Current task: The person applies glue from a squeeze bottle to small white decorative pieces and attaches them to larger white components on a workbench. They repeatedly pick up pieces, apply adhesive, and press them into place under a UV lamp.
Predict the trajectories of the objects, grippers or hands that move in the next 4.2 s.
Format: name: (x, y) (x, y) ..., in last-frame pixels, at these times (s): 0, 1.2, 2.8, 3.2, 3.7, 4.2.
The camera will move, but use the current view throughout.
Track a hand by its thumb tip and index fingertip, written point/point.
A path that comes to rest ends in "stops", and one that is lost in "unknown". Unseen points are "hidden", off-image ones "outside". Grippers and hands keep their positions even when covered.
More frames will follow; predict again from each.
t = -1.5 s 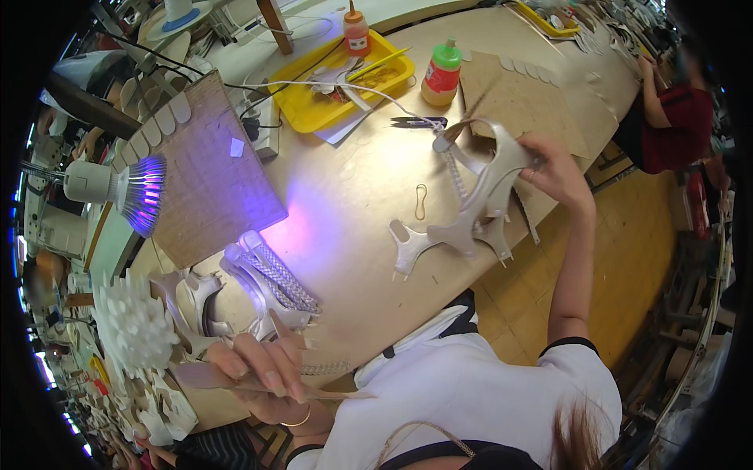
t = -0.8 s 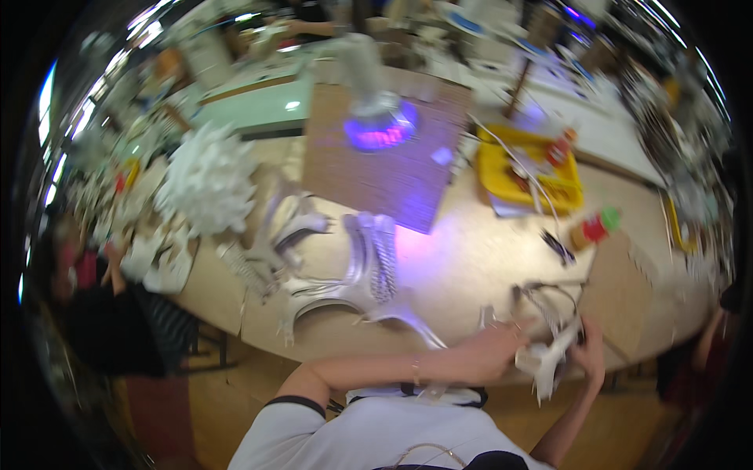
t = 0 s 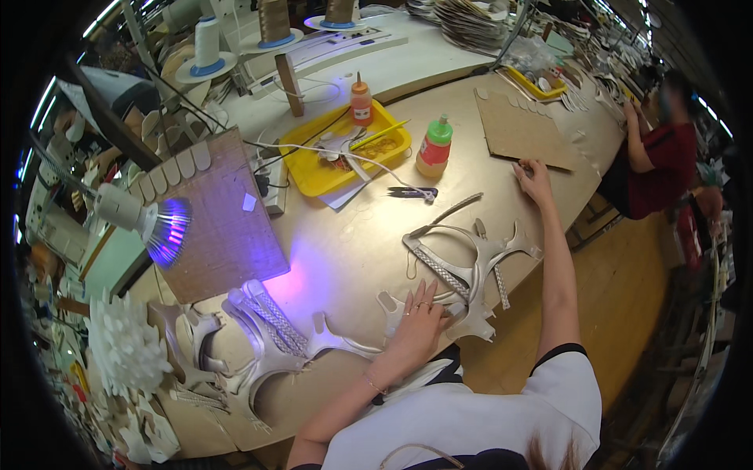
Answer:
silver sandal upper with tan lining: (359, 347) (376, 324) (273, 294) (271, 288) (262, 339) (312, 332)
left hand: (447, 320)/(442, 312) (376, 277)/(383, 270) (251, 282)/(241, 279) (250, 277)/(242, 266) (229, 338)/(239, 342) (291, 265)/(298, 264)
right hand: (516, 168)/(523, 163) (414, 236)/(404, 215) (274, 254)/(250, 251) (277, 250)/(254, 246) (378, 204)/(350, 184) (450, 147)/(437, 126)

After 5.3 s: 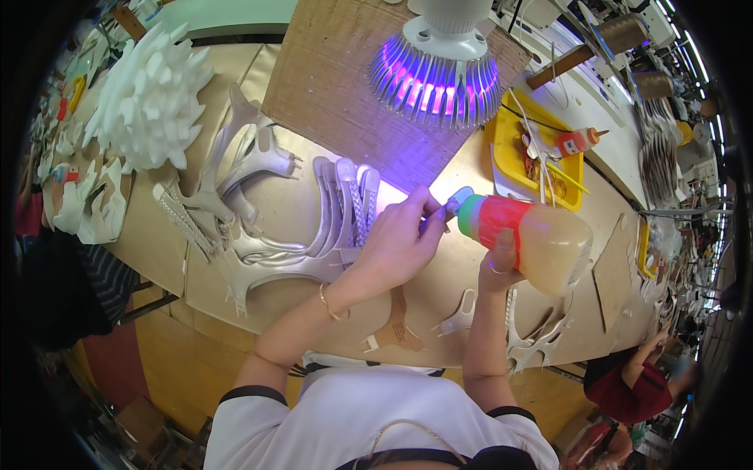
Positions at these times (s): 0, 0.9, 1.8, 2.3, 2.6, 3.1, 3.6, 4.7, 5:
glue squeeze bottle with green cap and red label: (524, 233) (522, 235) (531, 223) (522, 247) (556, 241) (536, 235) (509, 246) (523, 234) (523, 232)
silver sandal upper with tan lining: (397, 303) (397, 305) (400, 304) (400, 311) (385, 295) (396, 298) (402, 299) (409, 293) (409, 293)
left hand: (439, 214)/(432, 216) (441, 215)/(434, 217) (440, 214)/(437, 220) (437, 215)/(428, 209) (437, 213)/(431, 206) stops
right hand: (487, 227)/(535, 203) (473, 225)/(522, 201) (499, 212)/(533, 199) (480, 245)/(536, 209) (565, 252)/(570, 212) (528, 246)/(549, 200) (455, 247)/(523, 203) (489, 240)/(537, 198) (487, 239)/(537, 198)

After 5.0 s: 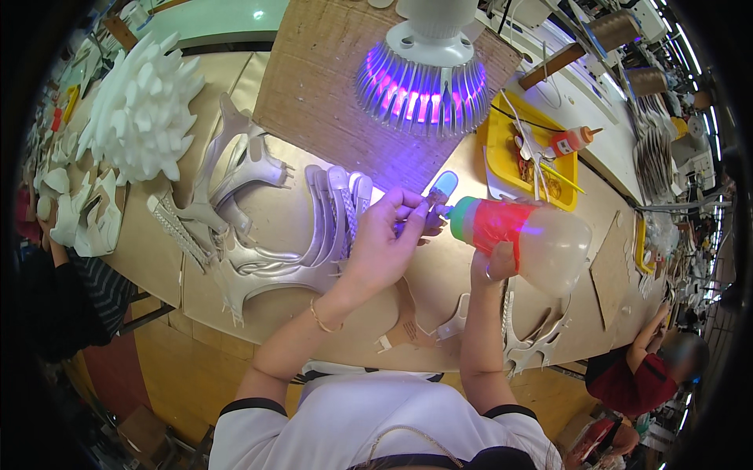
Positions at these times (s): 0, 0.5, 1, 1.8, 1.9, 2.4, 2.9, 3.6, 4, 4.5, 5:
glue squeeze bottle with green cap and red label: (518, 235) (527, 243) (528, 229) (502, 260) (497, 259) (523, 237) (547, 217) (596, 407) (561, 413) (550, 405) (559, 398)
silver sandal upper with tan lining: (405, 300) (407, 300) (409, 301) (401, 311) (401, 311) (406, 305) (414, 304) (588, 321) (618, 277) (585, 247) (594, 256)
left hand: (424, 208)/(427, 209) (423, 205)/(426, 206) (427, 213)/(429, 213) (429, 222)/(429, 218) (426, 222)/(425, 218) (426, 215)/(428, 215) (436, 235)/(443, 236) (656, 263)/(647, 263) (659, 222)/(656, 227) (586, 223)/(588, 208) (564, 291)/(574, 291)
right hand: (481, 244)/(531, 201) (495, 252)/(540, 204) (494, 229)/(537, 201) (439, 260)/(506, 218) (438, 250)/(503, 218) (491, 239)/(538, 205) (530, 205)/(560, 202) (604, 421)/(608, 404) (568, 424)/(569, 411) (556, 416)/(556, 403) (568, 412)/(569, 395)

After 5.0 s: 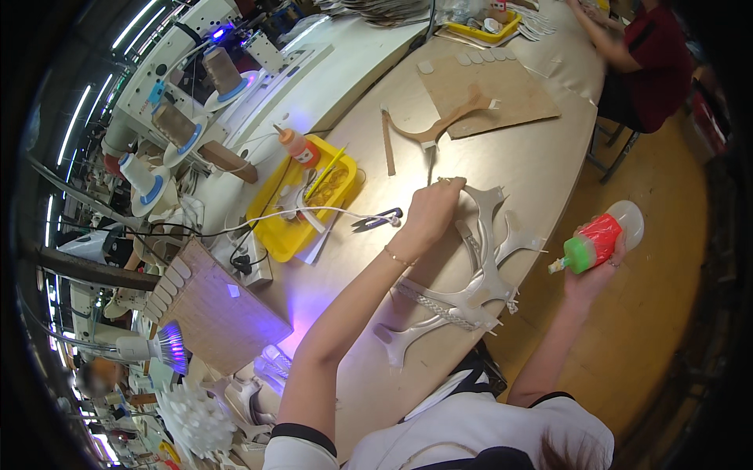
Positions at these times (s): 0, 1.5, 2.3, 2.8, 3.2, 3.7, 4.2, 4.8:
glue squeeze bottle with green cap and red label: (601, 239) (375, 331) (326, 355) (276, 335) (263, 316) (258, 316) (235, 313) (260, 304)
silver sandal upper with tan lining: (482, 206) (335, 395) (313, 361) (292, 369) (274, 369) (268, 364) (281, 366) (292, 365)
left hand: (452, 197)/(462, 178) (336, 390)/(344, 370) (268, 332)/(270, 310) (279, 347)/(264, 333) (273, 345)/(257, 342) (265, 344)/(251, 338) (252, 330)/(259, 319) (259, 329)/(265, 326)
right hand: (625, 235)/(608, 218) (379, 366)/(335, 274) (337, 383)/(323, 353) (280, 353)/(259, 318) (263, 316)/(257, 310) (254, 313)/(253, 308) (231, 330)/(231, 291) (261, 331)/(242, 285)

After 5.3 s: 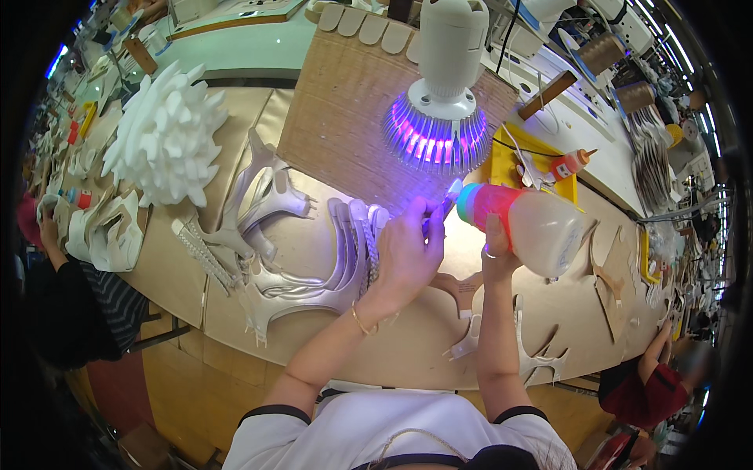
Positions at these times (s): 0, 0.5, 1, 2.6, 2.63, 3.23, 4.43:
glue squeeze bottle with green cap and red label: (518, 220) (515, 228) (518, 235) (534, 216) (531, 217) (534, 210) (532, 244)
left hand: (435, 214)/(433, 214) (437, 210)/(438, 215) (434, 203)/(439, 211) (443, 223)/(445, 229) stops
right hand: (469, 217)/(519, 191) (471, 222)/(517, 195) (473, 228)/(511, 203) (493, 210)/(519, 196) (493, 209)/(519, 195) (491, 202)/(518, 189) (480, 239)/(509, 214)

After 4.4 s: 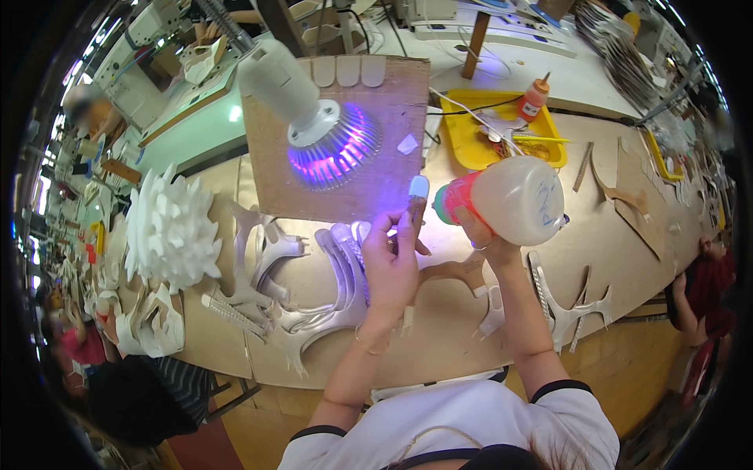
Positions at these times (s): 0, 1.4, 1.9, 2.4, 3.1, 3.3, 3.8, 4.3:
glue squeeze bottle with green cap and red label: (500, 201) hidden hidden (668, 397) (621, 332) (619, 331) (615, 303) (558, 270)
silver sandal upper with tan lining: (435, 271) (619, 261) (612, 266) stops
silver sandal upper with tan lining: (565, 316) (565, 316) (580, 316) (613, 268) (442, 273) (460, 269) (395, 387) (383, 344)
left hand: (409, 215)/(414, 215) (644, 214)/(643, 222) (581, 315)/(590, 297) (566, 282)/(578, 266) (490, 283)/(484, 262) (519, 277)/(511, 265) (445, 382)/(409, 390) (394, 290)/(392, 254)
right hand: (443, 219)/(465, 182) (716, 321)/(720, 303) (716, 338)/(723, 316) (682, 403)/(697, 381) (629, 352)/(620, 315) (631, 349)/(620, 313) (632, 321)/(612, 282) (591, 285)/(528, 259)

